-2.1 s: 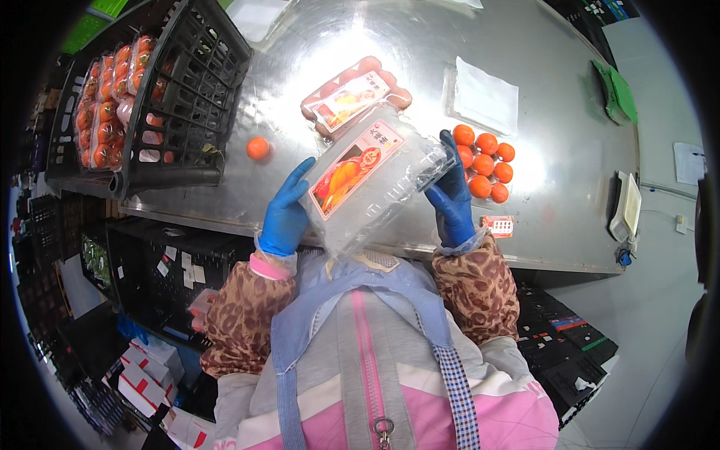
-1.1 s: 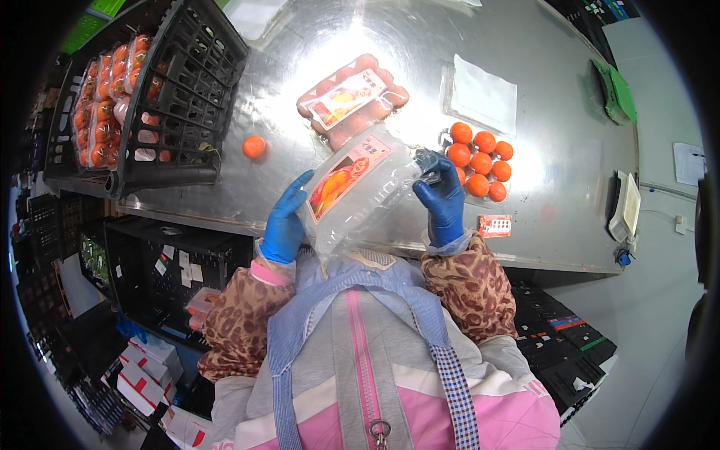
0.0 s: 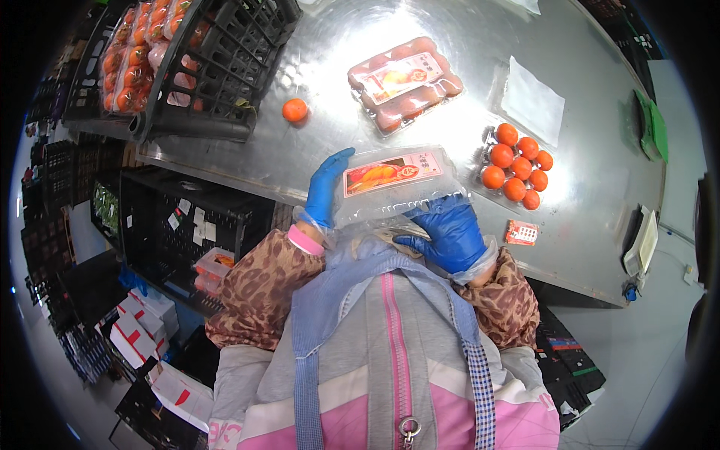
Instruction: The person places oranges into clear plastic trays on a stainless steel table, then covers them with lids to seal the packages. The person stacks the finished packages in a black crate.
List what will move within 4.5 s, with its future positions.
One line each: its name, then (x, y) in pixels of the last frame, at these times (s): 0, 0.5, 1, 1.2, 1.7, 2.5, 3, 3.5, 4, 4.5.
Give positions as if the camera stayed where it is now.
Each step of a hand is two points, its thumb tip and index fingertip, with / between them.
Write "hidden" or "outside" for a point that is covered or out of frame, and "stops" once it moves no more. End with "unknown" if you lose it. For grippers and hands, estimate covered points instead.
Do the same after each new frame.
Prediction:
clear plastic clamshell tray with label and white liner: (399, 189) (429, 195) (432, 175) (382, 127) (374, 138) (399, 142) (391, 145) (298, 127) (341, 162) (349, 157)
clear plastic clamshell tray with label and white liner: (405, 83) (405, 83) (405, 83) (405, 83) (405, 83) (405, 83) (405, 83) (405, 83) (406, 82) (451, 143)
left hand: (343, 160)/(353, 150) (372, 163)/(391, 151) (378, 163)/(378, 150) (330, 134)/(348, 146) (315, 115)/(330, 127) (348, 122)/(352, 123) (360, 135)/(356, 130) (266, 149)/(262, 128) (314, 159)/(309, 135) (320, 129)/(320, 123)
right hand: (403, 242)/(401, 209) (394, 230)/(385, 196) (393, 205)/(382, 171) (430, 199)/(419, 167) (461, 99)/(482, 74) (409, 83)/(433, 69) (435, 82)/(447, 68) (492, 112)/(504, 110) (453, 96)/(452, 96) (478, 180)/(478, 184)

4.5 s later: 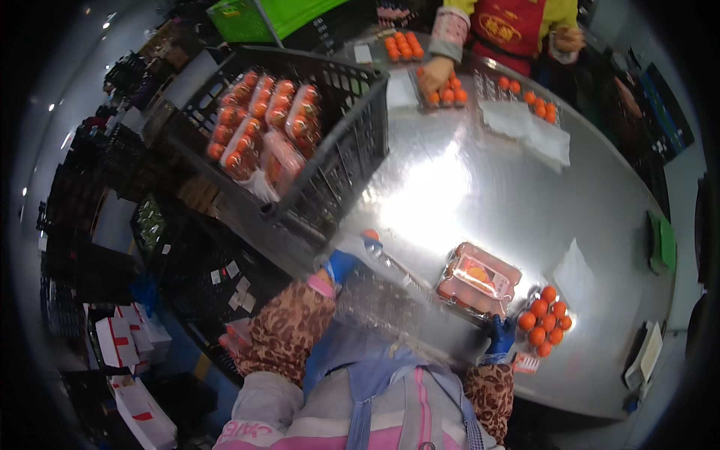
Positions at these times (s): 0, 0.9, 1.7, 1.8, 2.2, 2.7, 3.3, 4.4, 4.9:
clear plastic clamshell tray with label and white liner: (396, 281) (424, 234) (405, 212) (405, 212) (405, 212) (405, 212) (409, 208) (412, 247) (415, 247)
clear plastic clamshell tray with label and white liner: (478, 282) (481, 309) (479, 305) (479, 305) (477, 304) (486, 291) (489, 260) (488, 266) (488, 266)
orange fruit: hidden hidden hidden hidden hidden (466, 266) (466, 266) (465, 259) (457, 248)
left hand: (379, 253)/(380, 248) (410, 273)/(416, 243) (423, 317)/(421, 311) (428, 324)/(424, 319) (438, 311)/(436, 315) (436, 308)/(436, 313) (381, 268)/(399, 256) (382, 308)/(398, 302) (384, 309)/(400, 305)
right hand: (494, 314)/(494, 317) (494, 347)/(517, 340) (452, 325)/(472, 299) (448, 324)/(469, 296) (460, 308)/(466, 290) (526, 261)/(517, 248) (507, 199)/(507, 185) (463, 264)/(479, 250) (449, 254)/(462, 241)

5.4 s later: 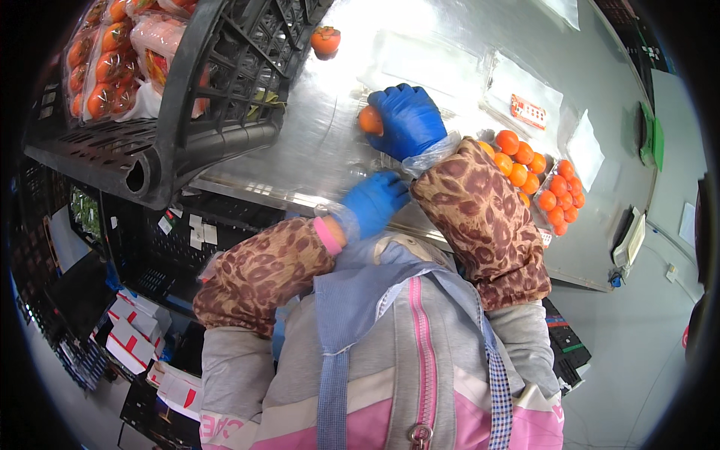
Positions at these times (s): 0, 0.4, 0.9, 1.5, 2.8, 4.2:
orange fruit: (507, 142) (507, 142) (510, 140) (520, 131) (404, 122) (404, 122)
orange fruit: (485, 150) (485, 150) (485, 150) (485, 150) hidden (431, 132)
left hand: (392, 206)/(404, 197) (392, 208)/(399, 200) (399, 204)/(413, 188) (398, 208)/(417, 185) (389, 204)/(409, 191) (389, 203)/(409, 189)
right hand: (374, 128)/(375, 106) (381, 127)/(387, 99) (518, 149)/(515, 127) (523, 142)/(523, 114) (439, 146)/(447, 109) (433, 151)/(444, 113)

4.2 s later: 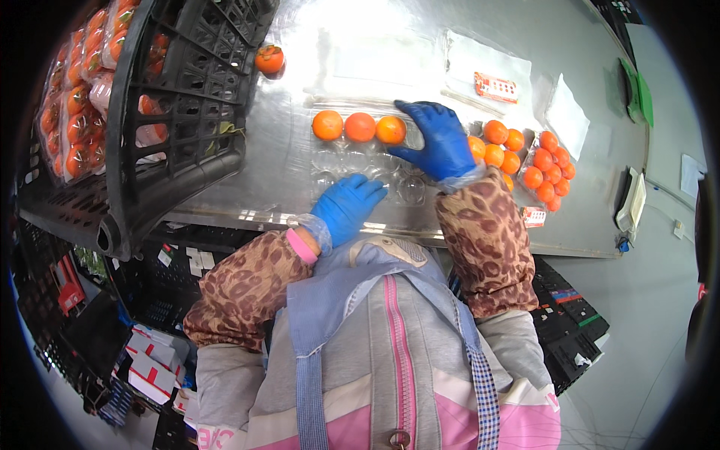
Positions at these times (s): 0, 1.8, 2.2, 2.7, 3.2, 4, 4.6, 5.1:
orange fruit: (467, 175) (467, 175) (464, 173) (374, 168) (325, 157) stops
orange fruit: (475, 148) (475, 148) (475, 148) (475, 148) (475, 148) (472, 147) (365, 155) (356, 155)
left hand: (364, 208)/(382, 190) (327, 188)/(334, 167) (315, 185)/(308, 168) (317, 184)/(314, 168) (319, 185)/(315, 169) (324, 180)/(311, 160) stops
right hand: (398, 149)/(402, 107) (472, 187)/(483, 164) (464, 185)/(475, 160) (381, 182)/(390, 152) (334, 170)/(333, 144) (473, 163)/(476, 132) (370, 172)/(372, 140) (366, 174)/(365, 138)

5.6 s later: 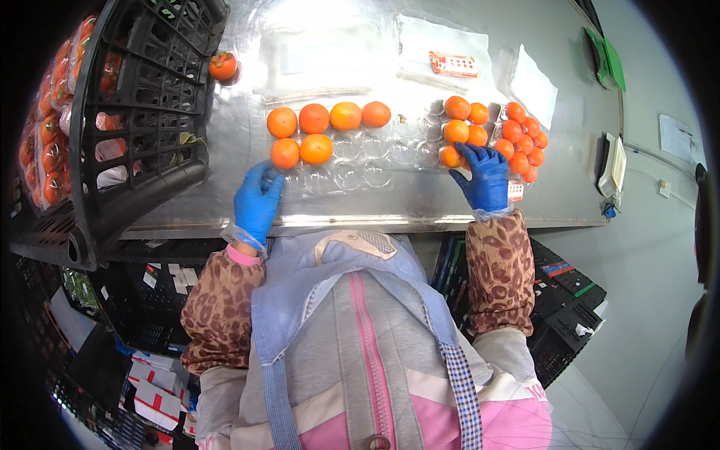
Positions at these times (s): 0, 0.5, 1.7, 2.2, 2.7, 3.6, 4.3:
orange fruit: (451, 156) (455, 154) (347, 145) stops
orange fruit: (471, 160) (471, 160) (471, 160) (483, 160) (379, 174) stops
orange fruit: (456, 132) (456, 132) (456, 132) (456, 132) (456, 132) (462, 136) (376, 143)
right hand: (455, 171)/(459, 144) (451, 164)/(462, 143) (463, 162)/(487, 158) (469, 162)/(490, 150) (371, 183)/(388, 164) (459, 147)/(463, 119) (382, 160)/(381, 130)

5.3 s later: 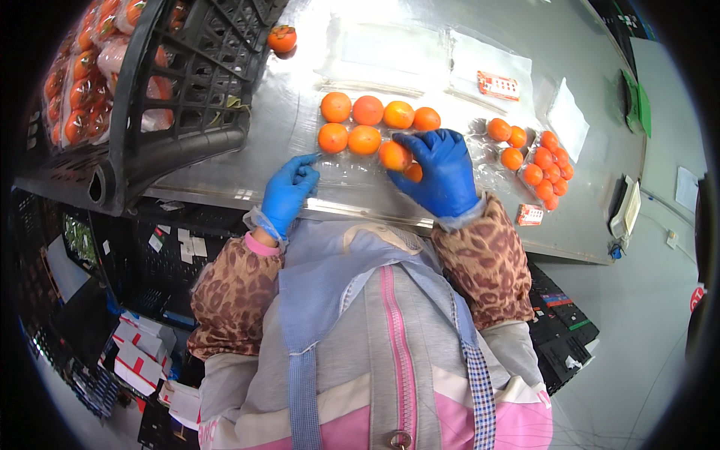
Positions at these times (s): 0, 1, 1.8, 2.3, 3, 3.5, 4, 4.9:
orange fruit: (394, 155) (328, 168) (330, 168) (329, 168) (341, 162) stops
orange fruit: (498, 129) (498, 129) (419, 145) (392, 144) (404, 138) stops
orange fruit: (512, 159) (512, 159) (512, 159) (512, 159) (510, 159) (507, 158) (370, 165) (368, 164)
left hand: (316, 172)/(317, 158) (327, 177)/(321, 159) (329, 174)/(320, 160) (328, 175)/(320, 160) (316, 158)/(322, 150) stops
right hand: (392, 172)/(394, 141) (446, 136)/(457, 105) (424, 160)/(432, 128) (396, 158)/(396, 136) (506, 173)/(517, 148) (492, 169)/(514, 149) (374, 179)/(373, 154) (514, 148)/(519, 127)

